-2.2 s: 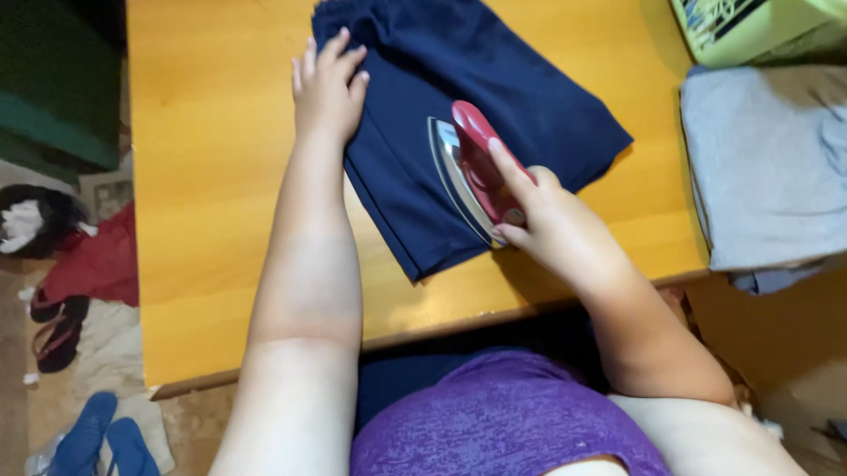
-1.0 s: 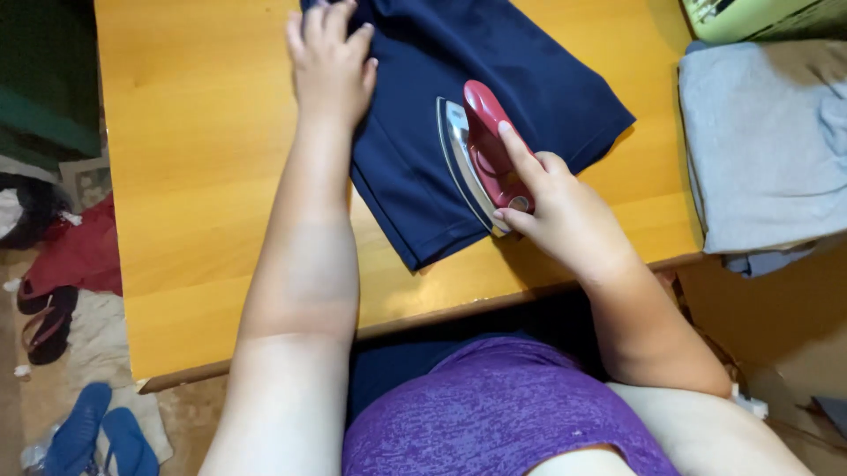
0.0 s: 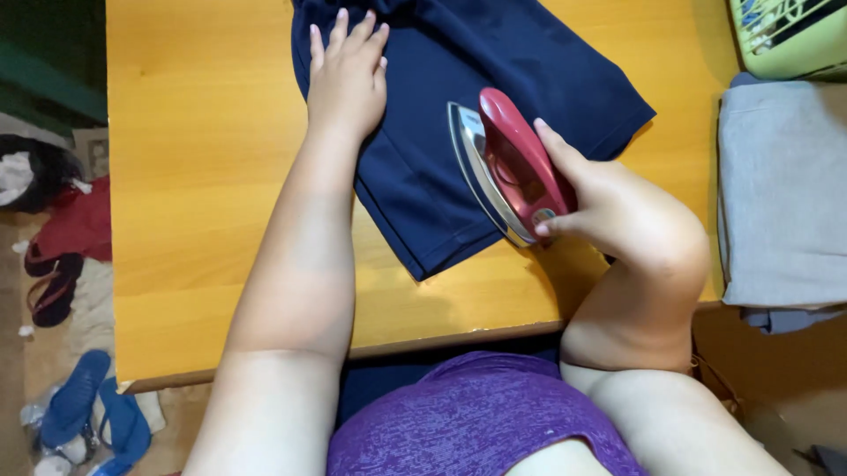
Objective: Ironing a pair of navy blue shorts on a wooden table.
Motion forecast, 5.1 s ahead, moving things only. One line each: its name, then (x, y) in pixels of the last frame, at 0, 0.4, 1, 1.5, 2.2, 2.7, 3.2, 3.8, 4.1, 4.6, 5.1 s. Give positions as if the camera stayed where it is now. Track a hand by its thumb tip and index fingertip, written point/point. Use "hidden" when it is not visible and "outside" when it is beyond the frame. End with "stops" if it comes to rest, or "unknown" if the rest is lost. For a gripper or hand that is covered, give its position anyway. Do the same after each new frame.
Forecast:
red and chrome clothes iron: (510, 168) (469, 92) (498, 140) (503, 144) (490, 135) (629, 137) (474, 133) (609, 115) (509, 112) (579, 106) (500, 124)
navy blue shorts: (463, 116) (463, 116) (465, 92) (470, 101) (477, 99) (589, 108) (518, 96) (559, 97) (538, 93) (536, 101) (526, 104)
left hand: (380, 60)/(386, 25) (348, 46)/(369, 22) (366, 57)/(373, 32) (352, 62)/(367, 38) (356, 59)/(361, 35) (456, 82)/(474, 58) (399, 74)/(402, 60) (421, 99)/(436, 64) (409, 67)/(415, 66) (400, 91)/(411, 69) (407, 78)/(405, 71)
right hand: (542, 231)/(534, 122) (484, 135)/(519, 50) (549, 182)/(544, 143) (558, 172)/(559, 136) (523, 132)/(517, 103) (682, 113)/(660, 99) (513, 121)/(483, 84) (653, 88)/(634, 80) (547, 98)/(520, 68) (630, 79)/(609, 70) (541, 110)/(516, 87)

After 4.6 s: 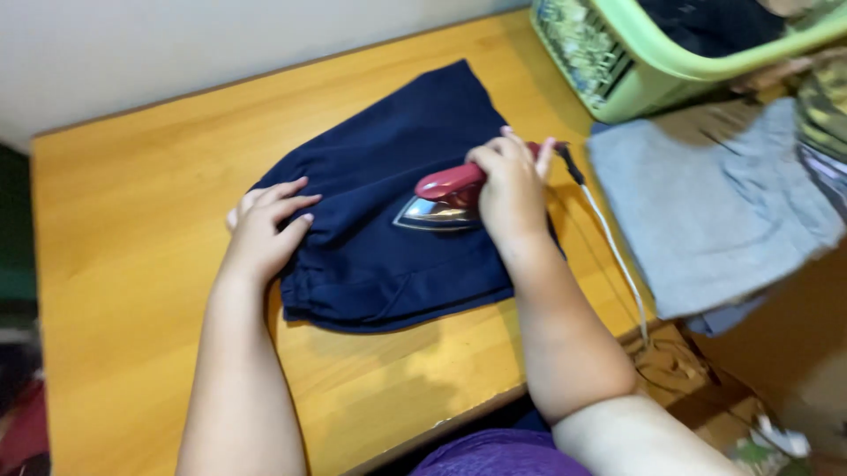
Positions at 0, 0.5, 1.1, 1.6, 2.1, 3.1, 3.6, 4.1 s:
red and chrome clothes iron: (459, 196) (392, 233) (426, 207) (450, 197) (388, 238) (416, 234) (450, 202) (407, 225)
navy blue shorts: (413, 209) (409, 211) (413, 211) (413, 211) (417, 210) (437, 193) (432, 202) (432, 202)
left hand: (310, 222)/(316, 201) (313, 210)/(312, 203) (316, 205)/(320, 202) (328, 201)/(316, 195) (330, 206)/(324, 198) (330, 199)/(330, 166) (328, 199)/(320, 169) (337, 198)/(330, 172)
right hand: (490, 165)/(470, 164) (423, 212)/(394, 202) (451, 182)/(431, 177) (485, 164)/(465, 157) (414, 218)/(389, 202) (436, 205)/(424, 204) (466, 172)/(458, 176) (424, 200)/(410, 199)

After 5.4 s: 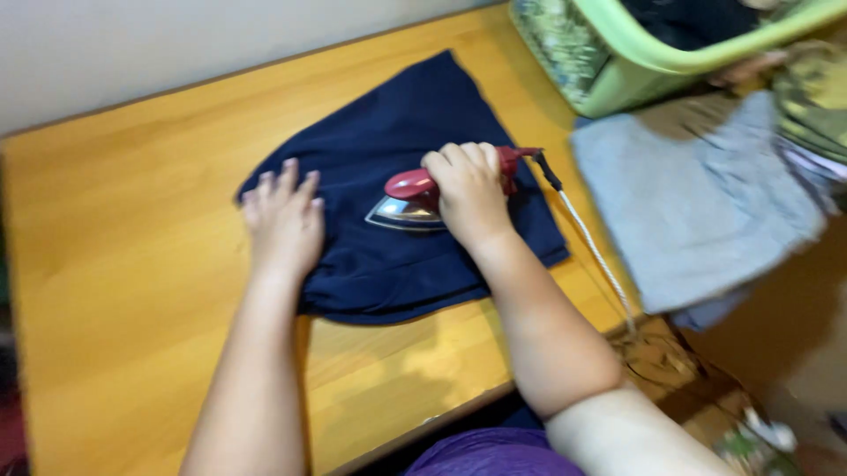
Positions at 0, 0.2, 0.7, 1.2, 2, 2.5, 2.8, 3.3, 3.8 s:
red and chrome clothes iron: (430, 196) (376, 227) (454, 191) (382, 233) (388, 218) (450, 189) (400, 215) (451, 190) (397, 216)
right hand: (439, 173)/(432, 167) (389, 213)/(354, 189) (473, 173)/(456, 161) (401, 214)/(372, 193) (408, 206)/(379, 182) (478, 165)/(460, 163) (422, 197)/(397, 185) (483, 166)/(464, 159) (420, 203)/(392, 190)

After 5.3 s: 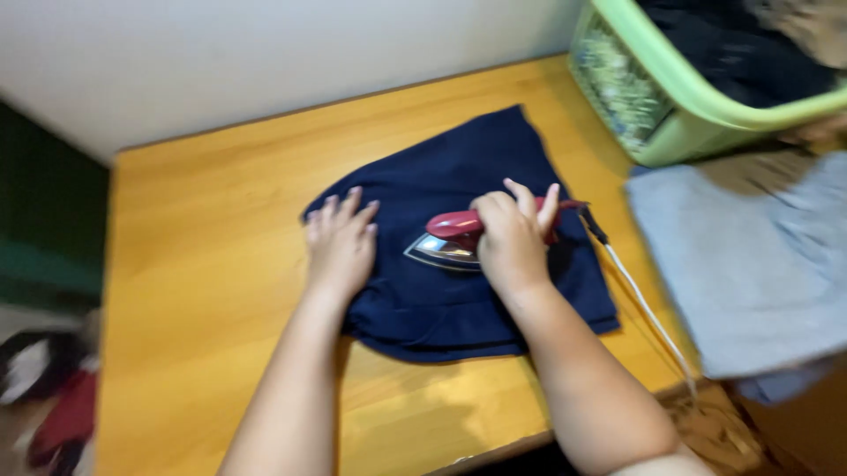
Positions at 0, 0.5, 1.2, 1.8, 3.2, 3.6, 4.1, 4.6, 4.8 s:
red and chrome clothes iron: (467, 238) (476, 233) (449, 246) (441, 248) (496, 231) (436, 249) (498, 234) (447, 245) (488, 232)
right hand: (494, 222)/(474, 211) (499, 213)/(486, 207) (472, 225)/(456, 217) (462, 232)/(443, 222) (496, 194)/(505, 206) (421, 237)/(425, 222) (495, 195)/(507, 209) (437, 219)/(451, 219) (489, 187)/(504, 207)

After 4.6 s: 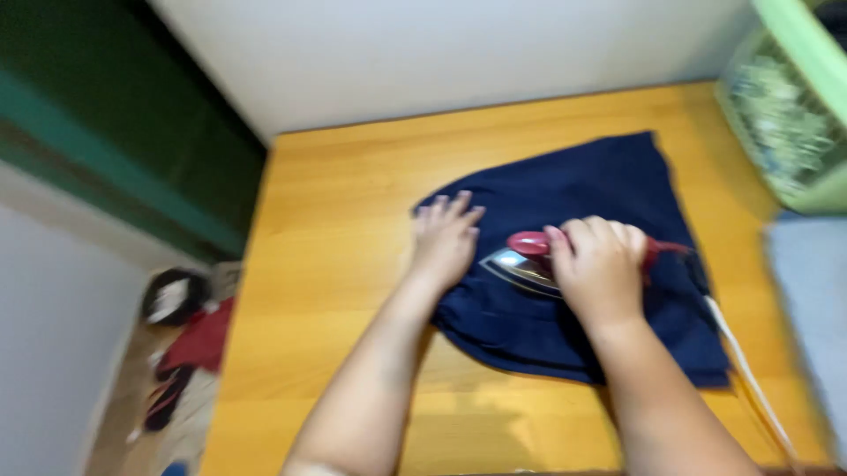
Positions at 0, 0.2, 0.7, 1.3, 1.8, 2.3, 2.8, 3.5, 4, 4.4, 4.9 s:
red and chrome clothes iron: (549, 260) (596, 255) (540, 269) (596, 259) (562, 268) (551, 263) (598, 258) (580, 264) (546, 260) (586, 262) (546, 266)
right hand: (544, 232)/(558, 236) (605, 210)/(617, 233) (530, 246)/(549, 251) (612, 223)/(616, 233) (574, 235)/(581, 242) (556, 236)/(562, 240) (616, 215)/(618, 234) (593, 232)/(596, 241) (545, 247)/(548, 231) (600, 220)/(603, 236) (539, 243)/(551, 247)

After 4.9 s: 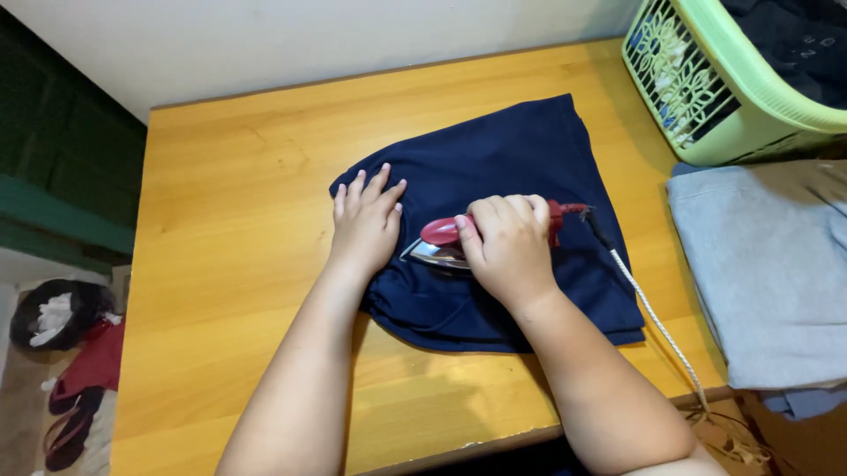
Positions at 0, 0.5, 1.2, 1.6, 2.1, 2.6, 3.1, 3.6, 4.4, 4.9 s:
red and chrome clothes iron: (466, 241) (515, 226) (507, 226) (473, 227) (495, 233) (473, 225) (463, 234) (466, 247) (513, 231) (460, 244)
left hand: (397, 208)/(400, 184) (391, 210)/(397, 187) (394, 209)/(399, 186) (394, 206)/(398, 183) (391, 213)/(396, 189) (389, 207)/(392, 184) (390, 218)/(395, 194) (384, 236)/(388, 211) (387, 227)/(385, 196) (384, 217)/(379, 199)
right hand: (457, 218)/(469, 220) (527, 195)/(529, 204) (516, 192)/(525, 201) (482, 207)/(484, 190) (518, 219)/(515, 204) (463, 229)/(472, 199) (461, 222)/(467, 192) (457, 235)/(456, 213) (522, 193)/(525, 198) (451, 230)/(468, 216)

